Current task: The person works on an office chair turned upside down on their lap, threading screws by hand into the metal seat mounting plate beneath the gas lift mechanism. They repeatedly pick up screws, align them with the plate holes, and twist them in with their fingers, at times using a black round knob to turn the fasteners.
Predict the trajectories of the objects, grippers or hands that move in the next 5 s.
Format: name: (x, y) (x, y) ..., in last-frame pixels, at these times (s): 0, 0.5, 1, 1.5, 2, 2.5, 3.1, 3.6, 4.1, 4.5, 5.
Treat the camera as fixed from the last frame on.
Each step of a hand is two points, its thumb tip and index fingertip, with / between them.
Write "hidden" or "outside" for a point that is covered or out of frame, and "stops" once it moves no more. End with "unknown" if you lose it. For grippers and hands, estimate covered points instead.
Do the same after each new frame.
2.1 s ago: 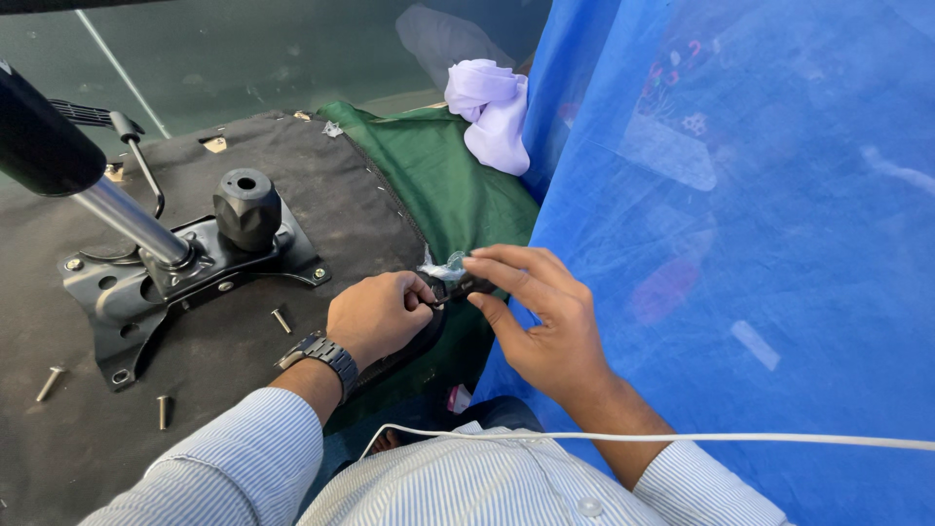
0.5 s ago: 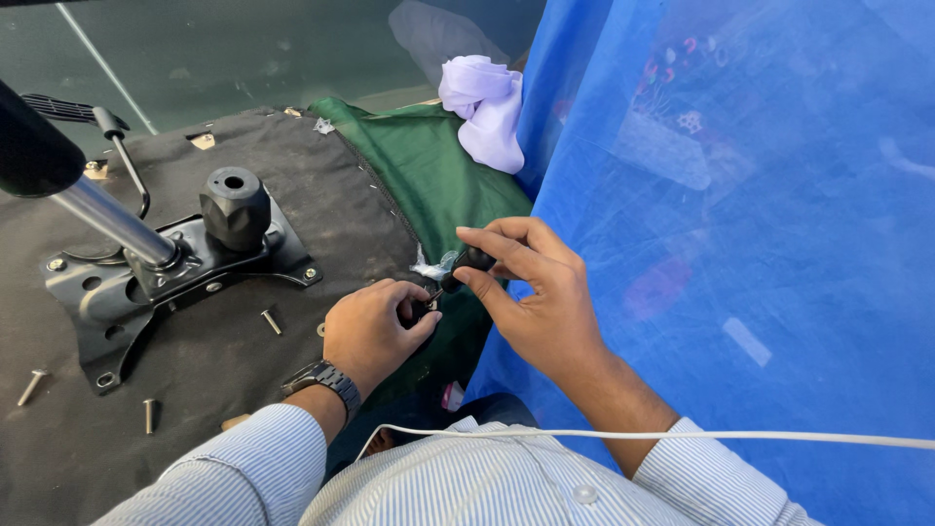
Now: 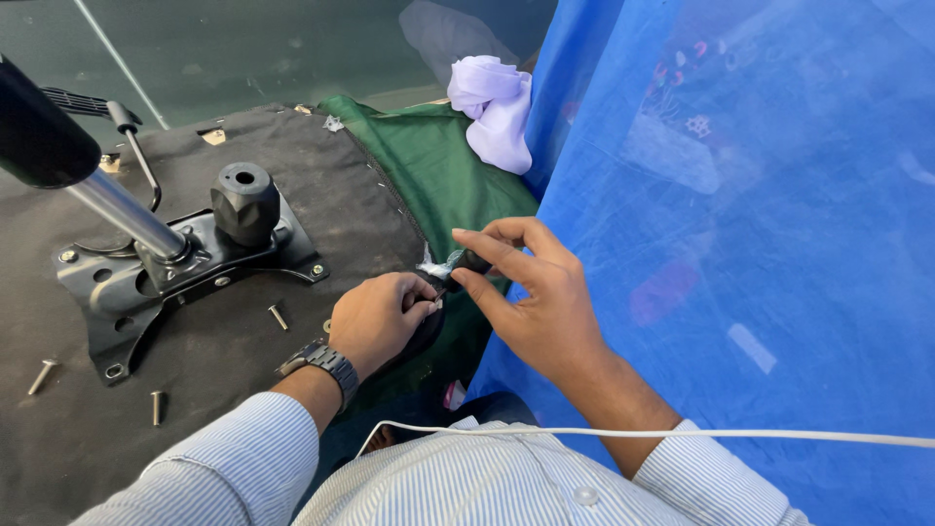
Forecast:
black-handled screwdriver: (465, 269) (441, 267) (446, 253) (445, 264) (445, 267) (444, 264) (439, 266) (435, 273) (428, 273) (428, 268) (424, 265)
left hand: (435, 307)/(431, 298) (438, 309)/(421, 306) (439, 310)/(429, 301) (438, 311)/(425, 297) (439, 308)/(417, 309) (440, 317)/(421, 317) (442, 320)/(424, 317) (437, 318)/(421, 306) (433, 317)/(417, 314) (425, 312)/(407, 310) (424, 305)/(405, 305)
right hand: (460, 280)/(457, 232) (433, 285)/(417, 234) (439, 267)/(420, 222) (432, 280)/(418, 243) (437, 280)/(412, 240) (424, 274)/(410, 230) (418, 279)/(403, 232) (429, 286)/(405, 237) (418, 289)/(393, 235) (412, 283)/(393, 227) (422, 281)/(391, 222)

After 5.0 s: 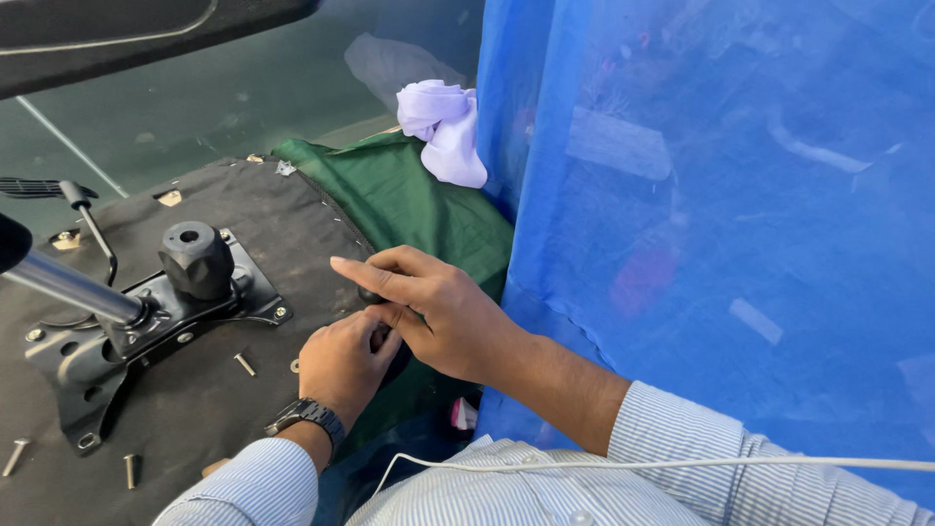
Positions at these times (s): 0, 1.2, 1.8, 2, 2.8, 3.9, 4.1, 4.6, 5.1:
black-handled screwdriver: (375, 298) (402, 285) (407, 293) (411, 290) (414, 293) (413, 305) (411, 300) (410, 294) (419, 292)
left hand: (400, 331)/(381, 333) (413, 334)/(403, 320) (414, 340)/(402, 329) (413, 340)/(399, 329) (418, 340)/(401, 328) (417, 338)/(399, 327) (414, 336)/(400, 329) (422, 340)/(405, 316) (417, 330)/(409, 316)
right hand: (377, 313)/(335, 262) (404, 289)/(377, 239) (400, 301)/(383, 254) (413, 293)/(389, 247) (428, 283)/(404, 242) (409, 321)/(402, 274) (410, 315)/(395, 266) (411, 304)/(396, 250) (419, 295)/(399, 248)

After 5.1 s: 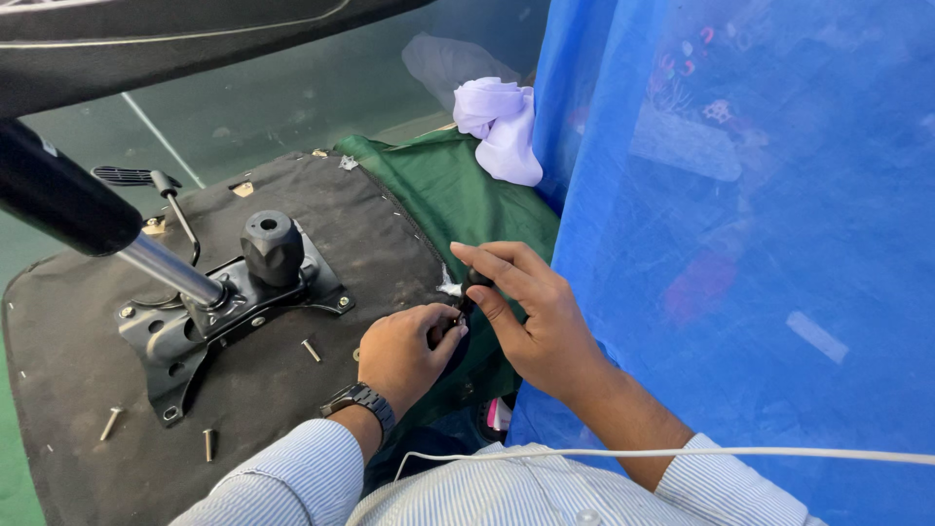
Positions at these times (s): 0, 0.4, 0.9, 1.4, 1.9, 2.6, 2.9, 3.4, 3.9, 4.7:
black-handled screwdriver: (472, 292) (475, 291) (473, 297) (471, 289) (472, 296) (482, 279) (483, 281) (484, 281) (449, 280) (452, 290)
left hand: (462, 329)/(454, 315) (461, 326)/(449, 320) (462, 329)/(446, 326) (474, 326)/(455, 320) (355, 244)/(418, 261) (393, 265)/(394, 274) (410, 275)/(399, 268) (422, 307)/(422, 289) (420, 315)/(420, 304) (440, 340)/(445, 315)
right hand: (472, 295)/(456, 248) (463, 307)/(455, 259) (454, 316)/(451, 269) (469, 297)/(453, 256) (474, 286)/(458, 248) (463, 296)/(466, 254) (492, 270)/(479, 234) (471, 286)/(475, 246) (438, 294)/(418, 247) (435, 309)/(428, 264)

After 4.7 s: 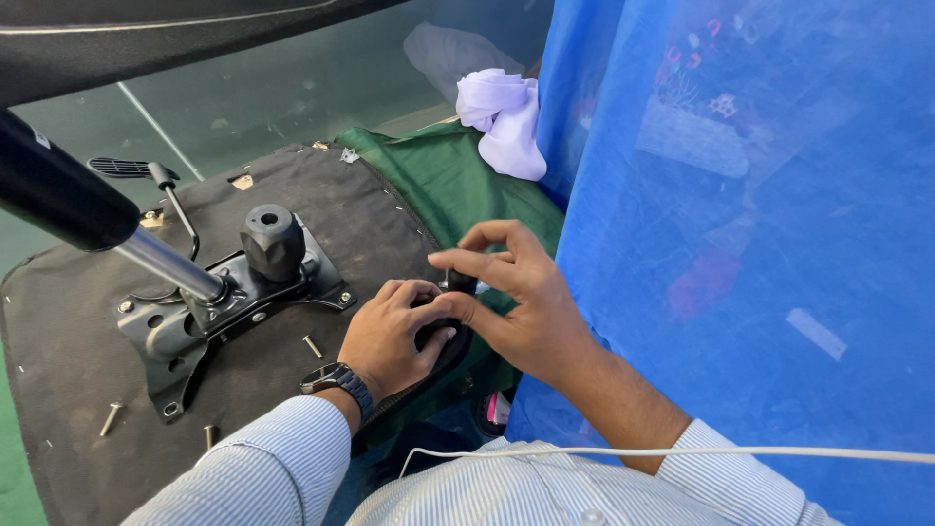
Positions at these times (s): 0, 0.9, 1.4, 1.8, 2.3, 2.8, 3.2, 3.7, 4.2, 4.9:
right hand: (444, 303)/(437, 257) (470, 285)/(454, 249) (480, 279)/(462, 252) (467, 295)/(464, 253) (467, 294)/(448, 264) (485, 277)/(464, 240) (482, 282)/(465, 243) (475, 287)/(472, 249) (453, 301)/(457, 258) (446, 308)/(442, 260)

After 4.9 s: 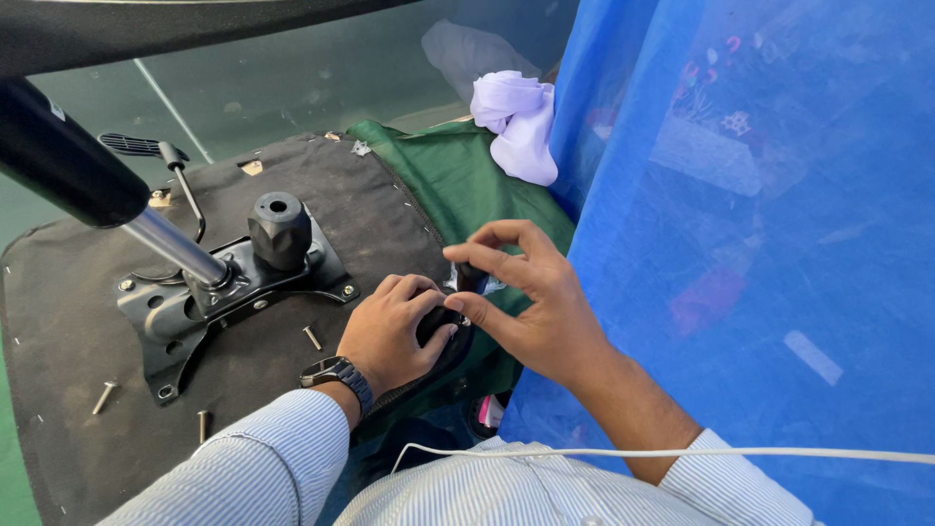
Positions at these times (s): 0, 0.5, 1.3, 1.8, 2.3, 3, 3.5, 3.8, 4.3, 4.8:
black-handled screwdriver: (469, 282) (468, 280) (484, 281) (489, 279) (474, 279) (476, 282) (476, 288) (478, 281) (486, 276) (491, 274)
left hand: (449, 331)/(445, 304) (449, 331)/(446, 308) (448, 330)/(447, 309) (449, 331)/(446, 310) (450, 330)/(446, 307) (451, 332)/(462, 310) (454, 333)/(466, 317) (454, 333)/(466, 317) (454, 332)/(466, 316) (462, 332)/(461, 305)
right hand: (453, 304)/(452, 255) (463, 291)/(448, 256) (483, 284)/(477, 251) (476, 288)/(485, 245) (464, 294)/(456, 242) (476, 285)/(462, 244) (480, 280)/(464, 253) (487, 273)/(471, 234) (493, 265)/(481, 239) (493, 271)/(488, 238)

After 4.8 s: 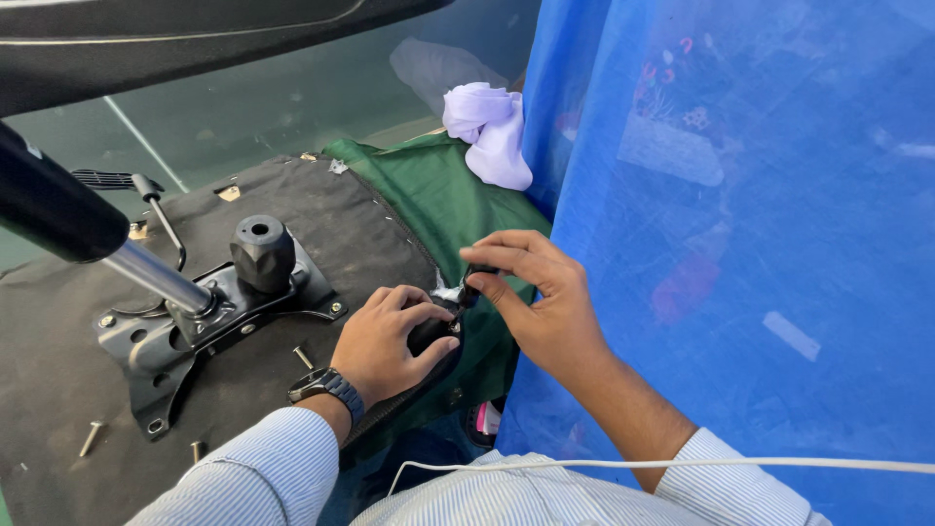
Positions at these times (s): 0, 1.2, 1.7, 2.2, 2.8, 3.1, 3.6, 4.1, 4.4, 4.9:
black-handled screwdriver: (472, 286) (449, 275) (466, 285) (470, 283) (470, 281) (475, 279) (482, 277) stops
left hand: (449, 344)/(447, 318) (473, 286)/(463, 256) (485, 325)/(463, 297) (469, 329)/(455, 321) (458, 328)/(447, 315) stops
right hand: (474, 283)/(466, 251) (453, 278)/(432, 250) (460, 283)/(453, 253) (455, 292)/(452, 257) (459, 291)/(455, 251) (467, 288)/(460, 251) (472, 285)/(469, 247) (470, 289)/(468, 250) (476, 288)/(476, 249) (478, 279)/(483, 242)

